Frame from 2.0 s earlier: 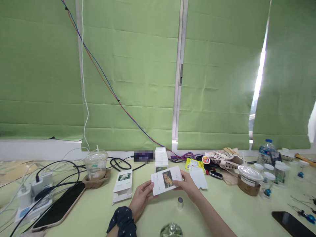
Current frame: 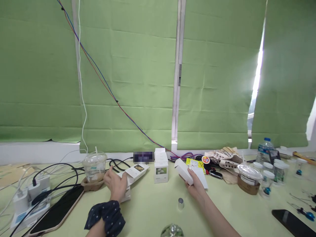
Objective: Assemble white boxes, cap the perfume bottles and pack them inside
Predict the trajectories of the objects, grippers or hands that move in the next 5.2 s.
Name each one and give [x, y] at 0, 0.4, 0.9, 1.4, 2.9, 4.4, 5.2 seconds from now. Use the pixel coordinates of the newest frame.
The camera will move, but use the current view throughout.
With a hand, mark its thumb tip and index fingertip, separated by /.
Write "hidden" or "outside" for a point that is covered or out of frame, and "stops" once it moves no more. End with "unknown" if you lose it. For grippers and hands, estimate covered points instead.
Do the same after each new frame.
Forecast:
white box with green picture: [161, 172] [161, 172] [161, 172] [161, 172] [161, 172] [170, 185] [168, 186]
plain white cardboard insert: [184, 171] [175, 174] [175, 168] [181, 170] [188, 161] stops
round glass perfume bottle: hidden hidden [187, 180] hidden [163, 192] [165, 220] [165, 220]
silver perfume cap: hidden hidden hidden hidden [174, 186] [179, 214] [179, 214]
left hand: [124, 169]/[116, 163] [177, 181]/[167, 160] [181, 172]/[171, 155] [183, 174]/[171, 160] [169, 192]/[161, 188] [164, 190]/[162, 183] [164, 192]/[163, 174]
right hand: [186, 167]/[189, 168] [179, 169]/[179, 168] [185, 168]/[184, 169] unknown

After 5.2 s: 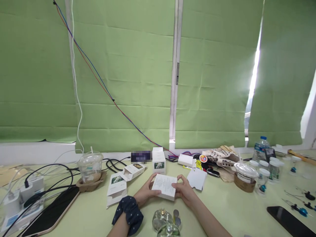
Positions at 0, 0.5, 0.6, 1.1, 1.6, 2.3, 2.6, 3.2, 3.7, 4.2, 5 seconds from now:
white box with green picture: [164, 186] [166, 185] [166, 185] [166, 185] [164, 185] [164, 178] [159, 174] [147, 166] [119, 165] [118, 170] [118, 170]
plain white cardboard insert: hidden hidden hidden hidden hidden hidden [176, 182] [169, 176] [190, 169] [188, 173] [188, 173]
round glass perfume bottle: hidden hidden hidden hidden hidden hidden hidden hidden [186, 176] [168, 182] [160, 190]
left hand: [161, 192]/[161, 174] [158, 179]/[159, 180] [158, 179]/[159, 181] [159, 185]/[158, 184] [159, 183]/[158, 182] [157, 173]/[157, 171] [152, 167]/[152, 166] [139, 158]/[139, 157] [121, 162]/[110, 163] [162, 174]/[162, 170] [164, 185]/[158, 182]
right hand: [172, 183]/[179, 181] [172, 185]/[180, 183] [174, 183]/[179, 182] [176, 182]/[179, 177] [176, 182]/[179, 178] [178, 174]/[176, 175] [173, 179]/[172, 178] [174, 178]/[174, 180] [192, 170]/[185, 178] [171, 181]/[168, 182] [166, 188]/[161, 192]

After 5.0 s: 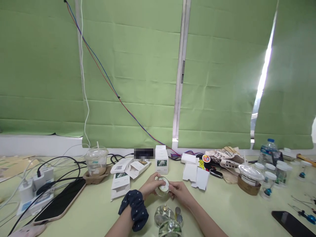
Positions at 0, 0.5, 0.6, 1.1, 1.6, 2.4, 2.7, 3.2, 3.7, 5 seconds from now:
white box with green picture: [162, 164] [162, 164] [162, 164] [162, 164] [162, 164] [162, 164] [162, 164] [162, 164] [166, 163] [159, 171]
round glass perfume bottle: [162, 186] [161, 187] [162, 189] [162, 195] [163, 205] [164, 209] [163, 219] stops
silver perfume cap: hidden hidden hidden [173, 193] [175, 200] [177, 207] [176, 218] stops
left hand: [166, 182]/[161, 179] [164, 182]/[160, 180] [165, 185]/[160, 181] [162, 200]/[161, 189] [162, 196]/[165, 200] [160, 205]/[166, 206] [159, 210]/[164, 208] [161, 177]/[156, 166] [161, 180]/[161, 173] [161, 180]/[153, 172]
right hand: [168, 185]/[163, 189] [170, 188]/[167, 185] [170, 187]/[170, 184] [172, 192]/[174, 189] [179, 208]/[171, 197] [185, 236]/[171, 215] outside/[170, 226] [175, 181]/[173, 178] [165, 175]/[173, 161] [173, 172]/[172, 176]

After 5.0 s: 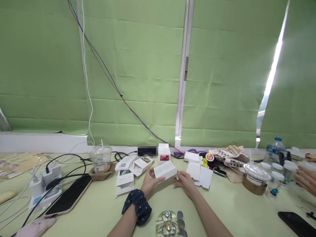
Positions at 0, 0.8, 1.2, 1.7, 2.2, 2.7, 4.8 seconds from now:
white box with green picture: [165, 172] [171, 177] [171, 177] [170, 175] [169, 174] [165, 172] [143, 171]
left hand: [164, 177]/[156, 170] [170, 185]/[161, 174] [172, 188]/[163, 173] [166, 177]/[160, 172] [166, 177]/[162, 172] [160, 168]/[157, 166] [166, 167]/[162, 157]
right hand: [176, 170]/[175, 174] [178, 170]/[178, 170] [178, 170]/[178, 169] [178, 169]/[179, 168] [178, 170]/[178, 168] [177, 169]/[175, 171] [175, 170]/[174, 173]

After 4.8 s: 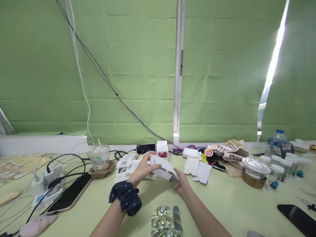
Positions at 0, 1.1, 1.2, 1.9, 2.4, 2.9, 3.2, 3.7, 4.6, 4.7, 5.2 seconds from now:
white box with red picture: [162, 153] [162, 153] [162, 153] [162, 153] [162, 153] [162, 153] [162, 153] [162, 153] [158, 156] [157, 156] [159, 169]
plain white cardboard insert: [162, 167] [183, 156] stops
round glass perfume bottle: [175, 180] [163, 185] [163, 186] [161, 187] [159, 189] [160, 196] [159, 203] stops
silver perfume cap: hidden [168, 171] [166, 172] [169, 173] [168, 181] [172, 196] [172, 202] stops
left hand: [160, 164]/[157, 155] [169, 192]/[170, 179] [169, 194]/[169, 183] [166, 190]/[167, 187] [165, 189]/[164, 183] [156, 204]/[159, 190] [153, 193]/[159, 193] [157, 185]/[159, 188] [156, 174]/[156, 171] [156, 174]/[156, 171] [149, 152]/[149, 152]
right hand: [172, 167]/[171, 169] [163, 172]/[168, 175] [162, 175]/[167, 177] [163, 179]/[165, 178] [169, 182]/[170, 178] [177, 204]/[170, 191] [176, 202]/[170, 196] [168, 176]/[172, 175] [164, 160]/[157, 147] [163, 159]/[157, 149] [169, 176]/[160, 169]

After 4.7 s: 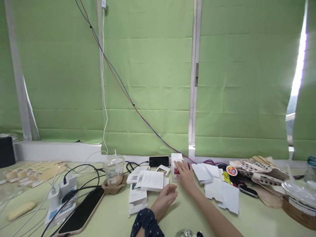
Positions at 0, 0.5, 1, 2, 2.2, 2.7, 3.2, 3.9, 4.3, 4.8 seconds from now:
white box with red picture: [177, 171] [180, 187] [179, 184] stops
left hand: [178, 194]/[176, 189] [167, 165]/[167, 166] [164, 162]/[164, 159] [161, 164]/[165, 154] stops
right hand: [181, 174]/[174, 161] [191, 197]/[180, 187] [183, 195]/[178, 186] [186, 195]/[179, 184] stops

